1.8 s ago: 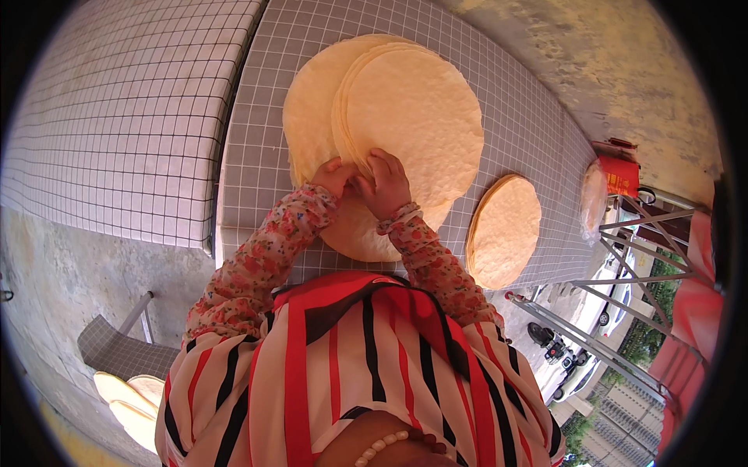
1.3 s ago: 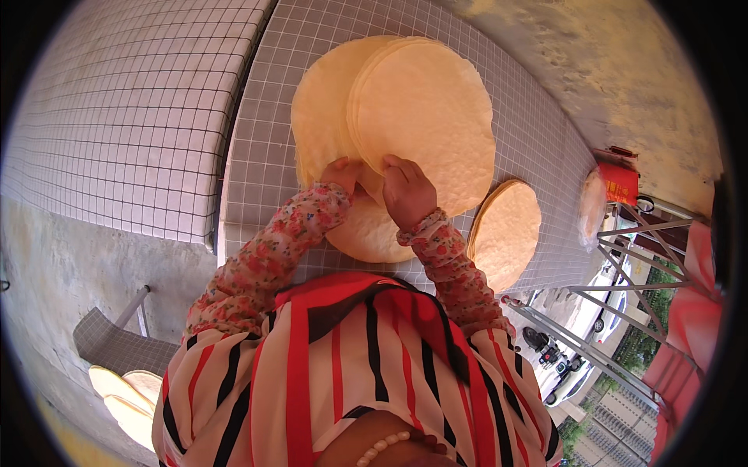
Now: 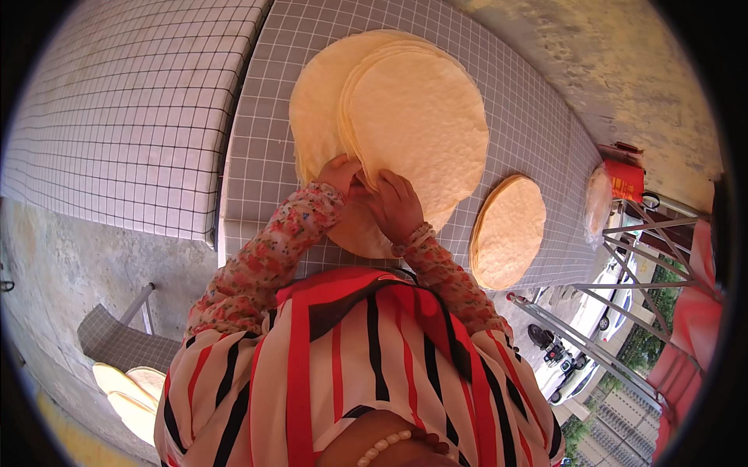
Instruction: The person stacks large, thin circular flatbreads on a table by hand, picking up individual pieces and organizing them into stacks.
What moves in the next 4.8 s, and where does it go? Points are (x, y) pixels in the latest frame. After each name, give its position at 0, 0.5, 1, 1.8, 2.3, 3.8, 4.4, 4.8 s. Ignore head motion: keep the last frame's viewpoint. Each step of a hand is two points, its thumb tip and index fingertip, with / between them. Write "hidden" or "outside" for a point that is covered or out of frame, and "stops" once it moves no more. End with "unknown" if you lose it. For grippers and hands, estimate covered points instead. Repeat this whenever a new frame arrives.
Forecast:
bunch of thin round flatbreads: (415, 126) (467, 99) (418, 121) (470, 98) (417, 114) (426, 132) (426, 134) (420, 141)
left hand: (360, 162)/(368, 160) (362, 158)/(365, 163) (360, 159)/(366, 161) (363, 155)/(368, 161) (362, 159)/(370, 163) (363, 129)/(374, 132) (371, 138)/(374, 139) (362, 154)/(365, 151)
right hand: (381, 193)/(383, 180) (531, 136)/(522, 127) (383, 185)/(384, 171) (541, 119)/(533, 110) (387, 179)/(385, 165) (379, 131)/(386, 131) (384, 141)/(388, 141) (401, 243)/(388, 242)

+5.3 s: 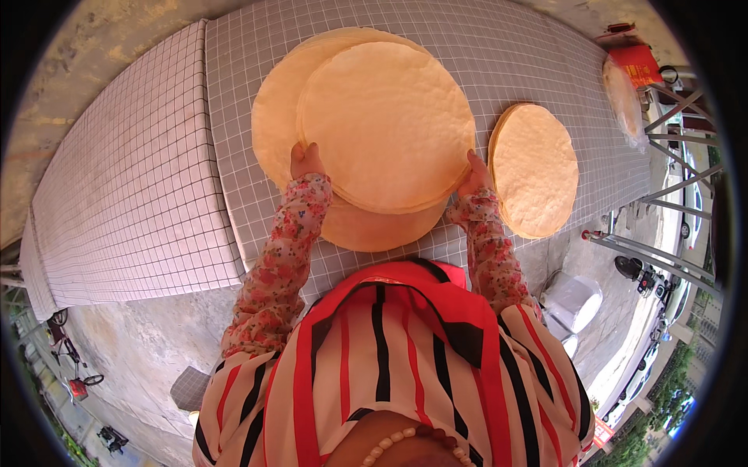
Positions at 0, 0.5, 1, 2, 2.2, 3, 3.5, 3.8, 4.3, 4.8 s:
bunch of thin round flatbreads: (387, 126) (393, 125) (391, 124) (389, 125) (390, 125) (388, 124) (385, 125) (394, 123) (400, 122) (403, 81)
left hand: (315, 146)/(312, 142) (311, 153)/(311, 146) (333, 174)/(335, 167) (327, 174)/(327, 169) (328, 174)/(328, 170) (325, 174)/(334, 172) (332, 173)/(338, 171) (334, 171)/(338, 169) (317, 119)/(319, 119) (343, 145)/(341, 139)
right hand: (468, 152)/(459, 148) (473, 164)/(473, 159) (469, 156)/(465, 153) (468, 146)/(463, 147) (469, 144)/(463, 146) (452, 143)/(453, 150) (461, 149)/(459, 148) (464, 144)/(458, 144) (479, 138)/(478, 124) (505, 57)/(506, 38)

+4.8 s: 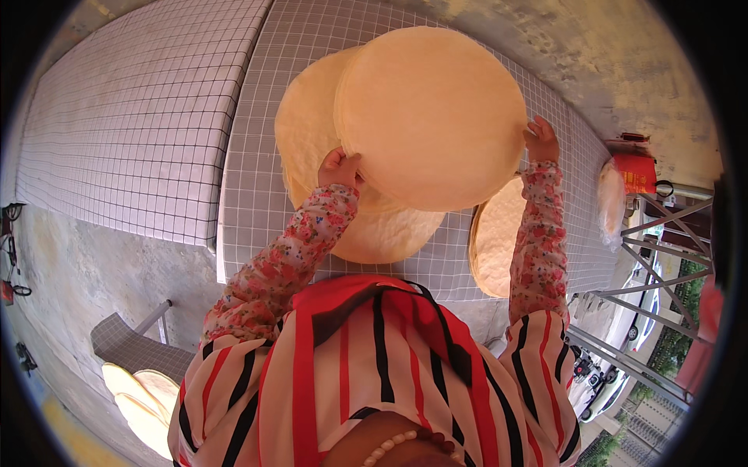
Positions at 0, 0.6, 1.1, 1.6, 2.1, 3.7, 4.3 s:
bunch of thin round flatbreads: (431, 118) (399, 127) (396, 127) (397, 127) (398, 128) (402, 128) (403, 132)
left hand: (356, 153)/(355, 146) (353, 169)/(355, 164) (352, 169)/(356, 159) (351, 164)/(354, 162) stops
right hand: (524, 129)/(530, 114) (369, 173)/(371, 161) (366, 180)/(368, 169) (368, 179)/(366, 173) (369, 180)/(369, 171) (387, 180)/(388, 175) (390, 196)/(387, 187)

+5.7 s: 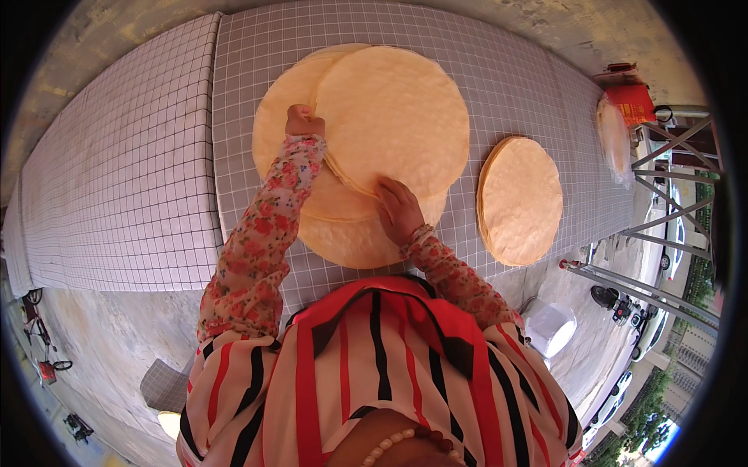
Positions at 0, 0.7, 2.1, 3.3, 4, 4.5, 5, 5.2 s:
bunch of thin round flatbreads: (390, 123) (402, 122) (512, 192) stops
left hand: (315, 116)/(307, 112) (345, 119)/(344, 115) (473, 208)/(467, 207) (479, 217)/(475, 218) (473, 216)/(459, 211) (477, 220)/(469, 214) (485, 224)/(481, 215) (484, 225)/(482, 214)
right hand: (382, 205)/(379, 187) (438, 199)/(419, 192) (552, 210)/(552, 201) (552, 204)/(550, 196) stops

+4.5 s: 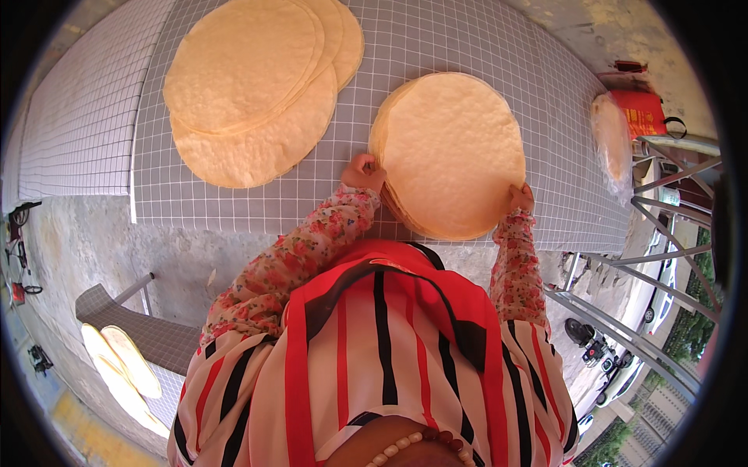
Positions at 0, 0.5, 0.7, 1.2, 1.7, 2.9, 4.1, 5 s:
left hand: (383, 169)/(375, 160) (387, 172)/(386, 161) (387, 173)/(387, 160) (388, 169)/(382, 162) (400, 174)/(395, 168) (392, 177)/(392, 174) (375, 182)/(380, 175) (384, 168)/(376, 155)
right hand: (511, 184)/(513, 176) (513, 185)/(514, 177) (512, 184)/(514, 176) (513, 184)/(514, 175) (511, 185)/(512, 175) (484, 231)/(476, 221) (495, 216)/(487, 206) (485, 224)/(480, 214)

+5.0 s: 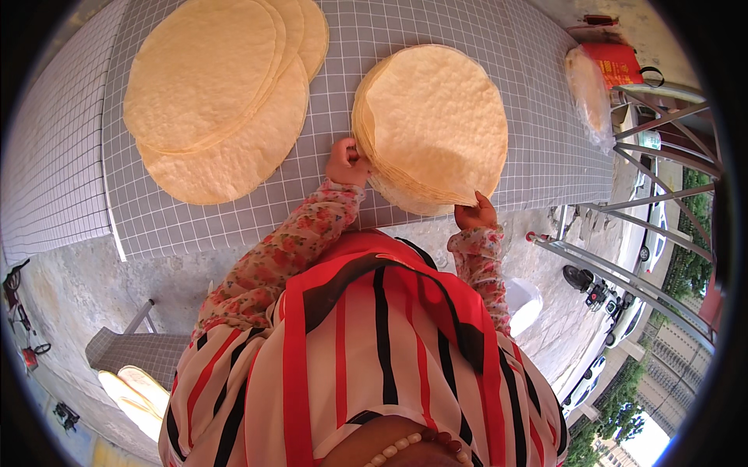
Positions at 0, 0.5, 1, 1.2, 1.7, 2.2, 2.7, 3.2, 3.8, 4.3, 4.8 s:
left hand: (368, 153)/(358, 141) (379, 157)/(373, 155) (392, 156)/(374, 159) (389, 158)/(372, 159) (373, 190)/(377, 167) (366, 189)/(374, 178) (368, 189)/(375, 174) (377, 154)/(382, 153) (365, 136)/(357, 133) (314, 136)/(301, 122) (184, 148)/(190, 153)
right hand: (476, 191)/(469, 182) (469, 196)/(461, 187) (434, 213)/(413, 219) (431, 200)/(400, 200) (428, 194)/(413, 189) (418, 192)/(410, 191) (415, 190)/(404, 187) (415, 190)/(403, 187) (416, 196)/(404, 192) (397, 173)/(385, 168) (291, 72)/(297, 72)

